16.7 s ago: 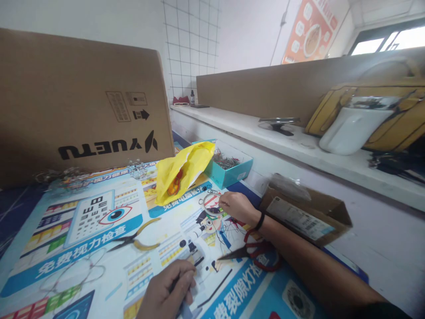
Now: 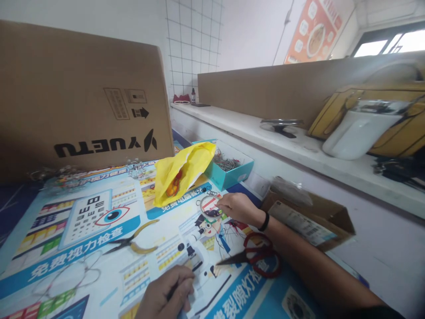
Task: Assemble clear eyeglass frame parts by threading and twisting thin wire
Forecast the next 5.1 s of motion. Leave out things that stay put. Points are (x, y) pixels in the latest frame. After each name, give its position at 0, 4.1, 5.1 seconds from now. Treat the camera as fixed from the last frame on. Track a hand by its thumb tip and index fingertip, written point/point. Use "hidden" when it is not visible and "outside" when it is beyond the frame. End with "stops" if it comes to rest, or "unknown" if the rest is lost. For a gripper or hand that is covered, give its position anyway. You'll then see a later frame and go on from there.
small clear eyeglass part: hidden (215, 195) (68, 284)
left hand: (193, 279)/(195, 285) (186, 270)/(188, 265) outside
right hand: (223, 205)/(224, 212) (218, 199)/(213, 202) (68, 286)/(80, 282)

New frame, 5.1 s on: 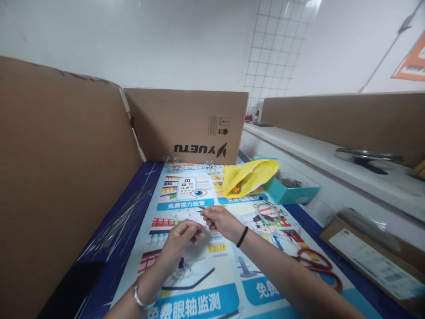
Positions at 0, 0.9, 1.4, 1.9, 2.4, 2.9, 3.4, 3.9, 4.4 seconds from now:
thin wire piece: (203, 227) (205, 236) (201, 230) (198, 225) (195, 221) stops
small clear eyeglass part: (201, 212) (197, 222) (196, 224) (196, 224) (200, 219) (196, 219) (197, 219) (198, 215) (199, 214)
left hand: (198, 224)/(202, 229) (205, 240)/(209, 245) (211, 251)/(216, 251) (208, 248)/(212, 254) (188, 224)/(192, 223) (179, 218)/(182, 218) (176, 216)/(179, 217) stops
right hand: (204, 211)/(202, 215) (198, 221)/(195, 224) (198, 227)/(195, 226) (198, 227)/(197, 226) (201, 215)/(201, 218) (206, 212)/(202, 213) (207, 210)/(203, 211) stops

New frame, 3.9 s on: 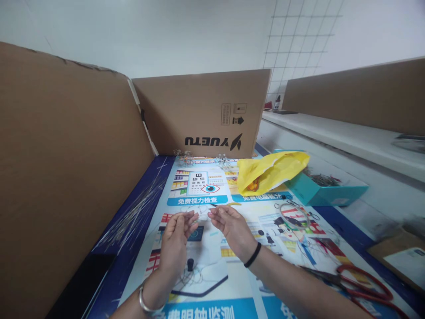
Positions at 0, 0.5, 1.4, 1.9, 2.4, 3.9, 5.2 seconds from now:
yellow-handled pliers: (224, 206) (224, 206) (224, 206) (224, 206) (224, 206) (215, 225) (222, 221)
thin wire piece: (202, 218) (204, 219) (204, 225) (206, 229) (202, 223) stops
small clear eyeglass part: (209, 214) (209, 214) (204, 225) (206, 229) (201, 223) stops
left hand: (184, 215)/(188, 215) (186, 216)/(185, 216) (201, 224)/(204, 228) (205, 229)/(204, 238) (196, 221)/(198, 227) (200, 223)/(201, 228) (200, 223)/(200, 229)
right hand: (221, 208)/(218, 209) (220, 209)/(215, 209) (209, 223)/(204, 230) (207, 230)/(208, 239) (216, 216)/(210, 218) (212, 228)/(214, 232) (218, 224)/(218, 224)

